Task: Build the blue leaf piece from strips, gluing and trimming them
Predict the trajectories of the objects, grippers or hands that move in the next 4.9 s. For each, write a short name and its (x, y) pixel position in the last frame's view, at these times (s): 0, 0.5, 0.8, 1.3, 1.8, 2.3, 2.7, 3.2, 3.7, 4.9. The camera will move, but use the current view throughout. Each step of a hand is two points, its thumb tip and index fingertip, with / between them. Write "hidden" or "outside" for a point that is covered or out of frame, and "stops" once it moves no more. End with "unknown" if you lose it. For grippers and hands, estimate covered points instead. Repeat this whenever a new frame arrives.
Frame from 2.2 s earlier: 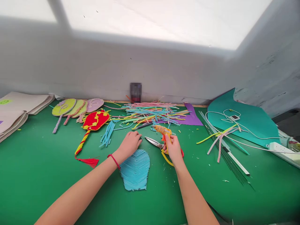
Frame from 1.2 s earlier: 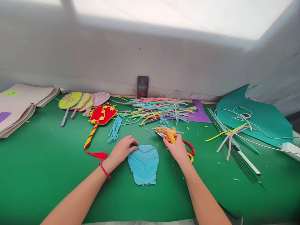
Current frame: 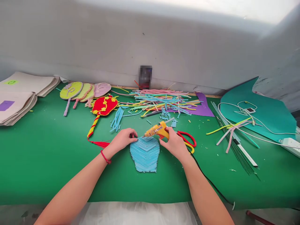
orange hot glue gun: (159, 130) (158, 131) (157, 131) (157, 132) (159, 131) (161, 132) (163, 134) (166, 133) (169, 132) (182, 127)
right hand: (160, 139)/(164, 131) (160, 140)/(162, 132) (160, 140)/(161, 132) (161, 140)/(161, 133) (162, 141)/(163, 134) (165, 142)/(165, 135) (168, 143)/(167, 136) (171, 143)/(170, 136) (173, 141)/(174, 136) (176, 129)/(176, 128)

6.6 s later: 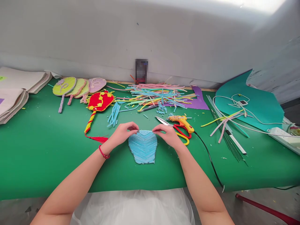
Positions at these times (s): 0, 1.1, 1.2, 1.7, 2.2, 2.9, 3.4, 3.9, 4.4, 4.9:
left hand: (138, 131)/(138, 131) (137, 132)/(138, 134) (137, 132)/(139, 134) (137, 131)/(139, 131) (150, 152)/(146, 137) (149, 151)/(146, 137) (149, 151)/(147, 137) (149, 150)/(146, 137) (146, 145)/(145, 134) (137, 136)/(136, 134)
right hand: (155, 132)/(152, 132) (154, 132)/(151, 135) (154, 132)/(151, 134) (154, 132)/(152, 134) (154, 132)/(152, 134) (154, 132)/(152, 132) (153, 131)/(153, 132) (153, 131)/(152, 132) (155, 128)/(152, 128) (154, 124)/(153, 128)

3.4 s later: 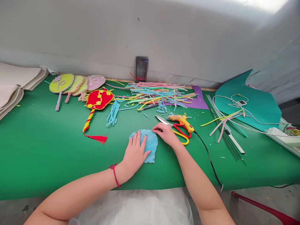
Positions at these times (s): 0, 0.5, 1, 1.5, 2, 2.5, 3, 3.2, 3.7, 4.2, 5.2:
left hand: (149, 150)/(146, 136) (148, 150)/(146, 136) (146, 144)/(144, 133) (137, 135)/(136, 133) (137, 132)/(136, 130) (139, 130)/(139, 128) (138, 128)/(139, 124) (138, 128)/(139, 124) (138, 128)/(138, 126) (139, 128)/(139, 126) (141, 128)/(139, 127)
right hand: (153, 130)/(152, 132) (153, 130)/(152, 132) (155, 127)/(152, 127) (154, 123)/(152, 127) (146, 130)/(145, 131) (145, 131)/(144, 128) (146, 127)/(144, 128) (145, 127)/(144, 128) (144, 133)/(144, 130) (144, 132)/(145, 132) (150, 130)/(149, 127)

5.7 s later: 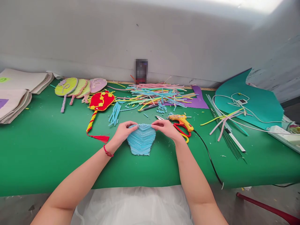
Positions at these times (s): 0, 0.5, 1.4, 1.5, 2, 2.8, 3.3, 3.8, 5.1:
left hand: (140, 126)/(138, 126) (141, 127)/(138, 127) (139, 126)/(139, 122) (138, 125)/(139, 119) (142, 130)/(142, 130) (138, 131)/(136, 127) (139, 130)/(137, 127) stops
right hand: (152, 127)/(151, 127) (150, 127)/(150, 126) (155, 120)/(154, 122) (163, 117)/(158, 127) (146, 129)/(147, 146) (152, 120)/(152, 123) (144, 129)/(143, 128) (143, 130)/(143, 127) (145, 128)/(145, 127)

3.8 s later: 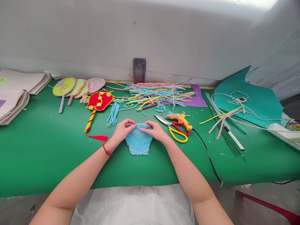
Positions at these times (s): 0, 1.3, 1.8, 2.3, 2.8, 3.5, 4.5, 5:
right hand: (142, 130)/(142, 127) (144, 128)/(143, 126) (143, 127)/(142, 128) (144, 129)/(144, 129) (142, 131)/(143, 131) (145, 129)/(144, 127) (147, 124)/(148, 125) (152, 119)/(150, 120)

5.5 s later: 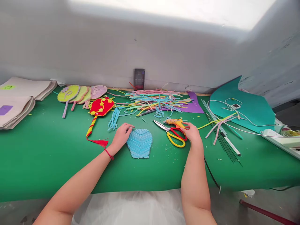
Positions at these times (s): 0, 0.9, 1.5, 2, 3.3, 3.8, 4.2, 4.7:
orange hot glue gun: (178, 124) (189, 121) stops
long blue pipe cleaner: hidden hidden hidden hidden (139, 129) (144, 129) (144, 135) (151, 144)
left hand: (132, 127)/(135, 129) (128, 130)/(130, 129) (117, 123)/(117, 123) (112, 123)/(113, 121) (133, 130)/(136, 129) (132, 127)/(136, 126) (134, 124)/(135, 130) (142, 137)/(142, 142)
right hand: (180, 129)/(182, 125) (172, 120)/(173, 115) (140, 137)/(141, 127) (150, 120)/(147, 118) (148, 130)/(147, 132) (150, 133)/(149, 133) (153, 131)/(152, 128) (161, 127)/(158, 124)

